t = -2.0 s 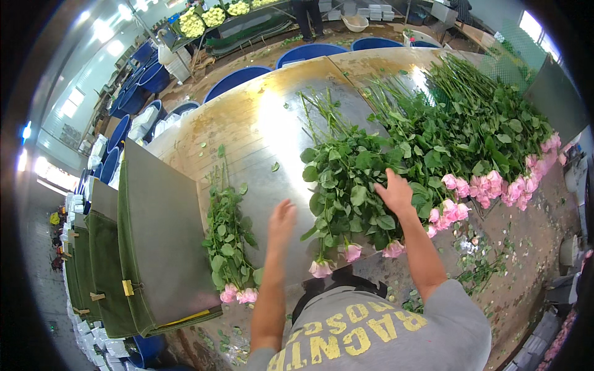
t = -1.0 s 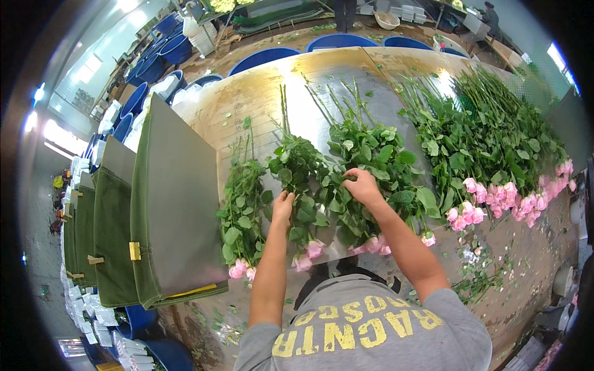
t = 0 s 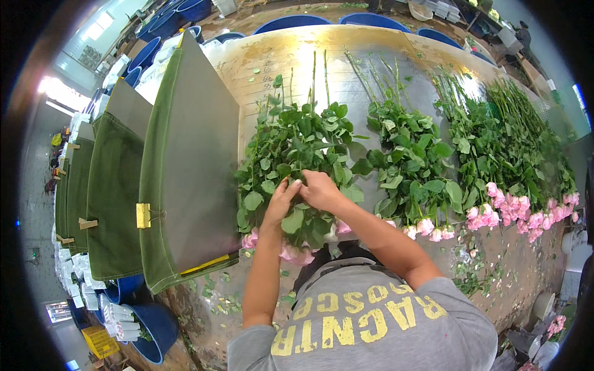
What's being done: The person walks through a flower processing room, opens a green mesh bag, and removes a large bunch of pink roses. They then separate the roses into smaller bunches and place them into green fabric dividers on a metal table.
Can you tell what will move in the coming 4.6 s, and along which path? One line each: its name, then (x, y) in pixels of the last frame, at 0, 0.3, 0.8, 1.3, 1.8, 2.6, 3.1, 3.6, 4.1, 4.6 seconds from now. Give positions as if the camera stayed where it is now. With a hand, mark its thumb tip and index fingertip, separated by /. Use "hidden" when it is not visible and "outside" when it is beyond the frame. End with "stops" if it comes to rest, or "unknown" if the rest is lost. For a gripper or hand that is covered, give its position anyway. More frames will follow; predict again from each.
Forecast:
small bunch of long-stemmed pink roses: (311, 162) (308, 162) (329, 162) (334, 163) (333, 160) (318, 152) (320, 157) (325, 159) (325, 154) (323, 149)
left hand: (298, 180)/(299, 175) (282, 182)/(283, 177) (252, 181)/(242, 176) (332, 183)/(319, 164) (329, 167)/(311, 158) (321, 178)/(314, 167) (328, 179)/(318, 166) (327, 176)/(315, 163) (320, 173)/(315, 165) (313, 168)/(307, 161)
right hand: (298, 185)/(303, 177) (306, 180)/(307, 166) (335, 179)/(345, 162) (342, 182)/(347, 167) (342, 187)/(345, 172) (366, 174)/(374, 166) (377, 166)/(381, 158) (338, 181)/(341, 172) (337, 180)/(342, 164) (339, 182)/(344, 168)

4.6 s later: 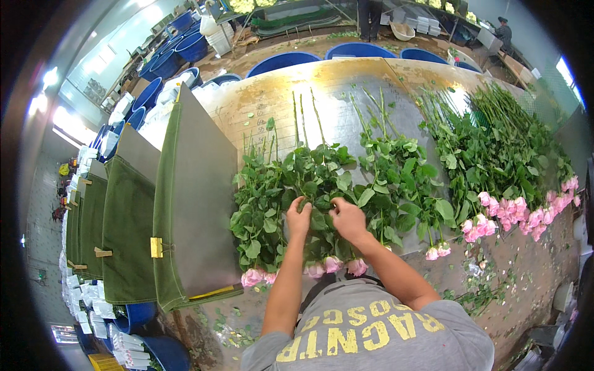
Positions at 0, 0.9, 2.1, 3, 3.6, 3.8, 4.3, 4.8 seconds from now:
small bunch of long-stemmed pink roses: (316, 185) (318, 183) (332, 190) (331, 171) (329, 167) (328, 161) (297, 182) (320, 192)
left hand: (308, 203)/(302, 198) (317, 192)/(304, 178) (337, 200)/(325, 189) (338, 187)/(327, 175) (338, 177)/(327, 163) (337, 171)/(325, 154) (309, 204)/(303, 181) (319, 217)/(306, 200)
right hand: (332, 215)/(336, 201) (358, 197)/(355, 188) (351, 191)/(354, 189) (348, 184)/(345, 184) (336, 201)/(331, 202) (332, 199)/(328, 201) (320, 209)/(321, 215) (331, 209)/(335, 218)

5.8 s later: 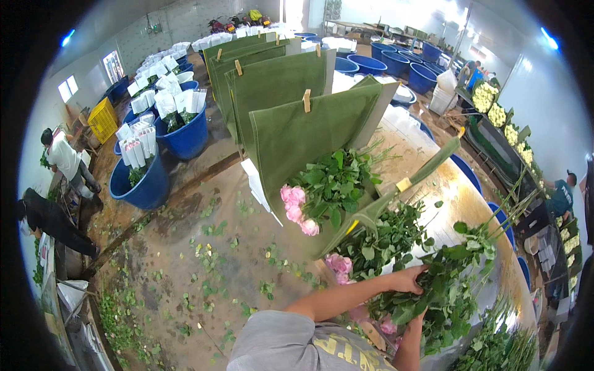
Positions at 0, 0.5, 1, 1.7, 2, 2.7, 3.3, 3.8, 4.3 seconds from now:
small bunch of long-stemmed pink roses: (436, 283) (440, 281) (421, 276) (411, 271) (413, 274) (412, 275) (415, 275) (412, 277) (410, 276)
left hand: (420, 293)/(437, 267) (419, 295)/(435, 268) (413, 294)/(417, 276) (399, 285)/(400, 271) stops
right hand: (424, 290)/(421, 284) (421, 282)/(416, 282) (407, 288)/(400, 292) (406, 290)/(405, 294) (407, 290)/(406, 293) (409, 291)/(408, 297) (411, 293)/(409, 300) (408, 292)/(407, 297) (407, 290)/(404, 296)

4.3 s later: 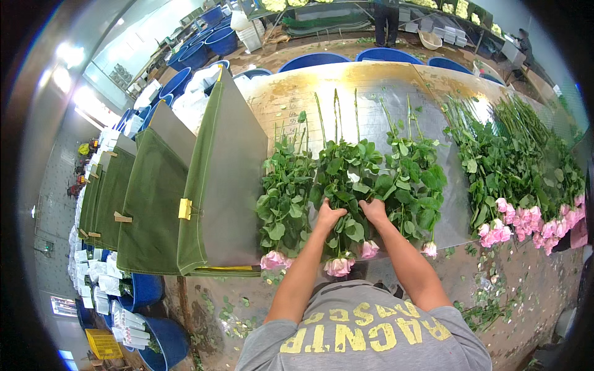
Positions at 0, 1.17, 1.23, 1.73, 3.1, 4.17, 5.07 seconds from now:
small bunch of long-stemmed pink roses: (346, 190) (362, 186) (363, 187) (359, 188) (357, 185) (348, 186) (350, 187)
left hand: (346, 211)/(332, 198) (326, 196)/(308, 184) (311, 195)/(290, 183) (313, 214)/(288, 193) (360, 214)/(338, 187) (348, 207)/(335, 192) (347, 198)/(339, 190)
right hand: (359, 200)/(365, 204) (384, 195)/(388, 196) (383, 195)/(388, 196) (381, 196)/(386, 197) (376, 197)/(380, 199) (361, 201)/(361, 199) (358, 207)/(358, 203)

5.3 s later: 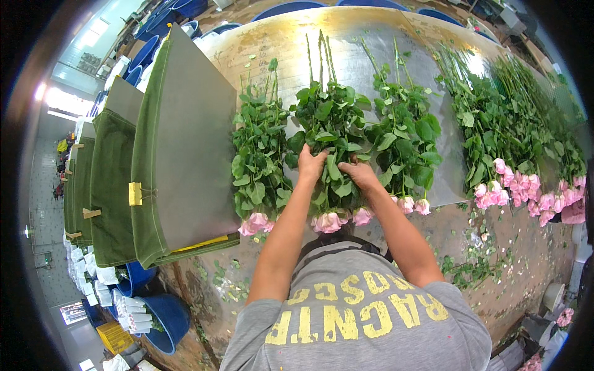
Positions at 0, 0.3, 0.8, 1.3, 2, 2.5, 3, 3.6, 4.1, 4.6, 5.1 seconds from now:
small bunch of long-stemmed pink roses: (330, 137) (340, 137) (330, 106) (291, 98) (142, 266) (96, 310) (84, 240) (118, 239) (118, 242) (71, 221) (67, 234)
single pink rose stem: hidden hidden hidden (375, 138) (353, 143) (381, 113) (339, 128) (140, 235) (162, 266) (155, 293) (242, 271)
left hand: (325, 151)/(317, 144) (338, 150)/(323, 142) (330, 129)/(313, 110) (296, 150)/(284, 114) (188, 311)/(171, 290) (109, 303)/(105, 299) (88, 240)/(86, 241) (108, 200)/(106, 194) (114, 209)/(111, 204) (82, 235)/(78, 231) (74, 236)/(70, 232)
right hand: (340, 164)/(340, 158) (344, 160)/(347, 155) (352, 144)/(349, 139) (364, 140)/(358, 127) (351, 151)/(350, 150) (371, 129)/(366, 128) (213, 104)/(227, 92) (152, 189)/(176, 148) (159, 319)/(164, 266) (148, 322)/(128, 267) (258, 310)/(233, 266)

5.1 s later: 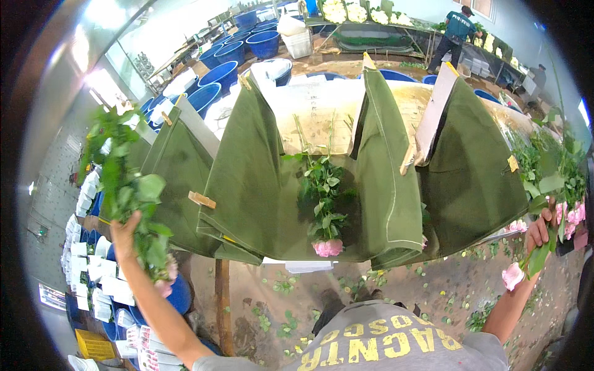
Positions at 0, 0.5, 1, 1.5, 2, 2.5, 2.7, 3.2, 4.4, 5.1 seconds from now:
small bunch of long-stemmed pink roses: (130, 199) (216, 167) (243, 184) (242, 186) (229, 195) stops
single pink rose stem: (548, 204) (551, 253) (548, 267) (383, 219) (337, 188) hidden hidden hidden hidden hidden
left hand: (136, 213)/(128, 204) (217, 190)/(212, 183) (244, 207)/(240, 199) (243, 203)/(234, 193) (190, 236)/(186, 231) (326, 199)/(315, 194) (336, 203)/(321, 194) (316, 208)/(315, 201) (324, 206)/(312, 192) (307, 211)/(301, 198)
right hand: (554, 217)/(550, 198) (549, 272)/(548, 254) (547, 290)/(549, 266) (382, 252)/(362, 249) (334, 190)/(336, 193) (344, 202)/(346, 201) (339, 201)/(344, 202) (336, 202)/(341, 202) (339, 209)/(339, 207) (318, 250)/(314, 241)

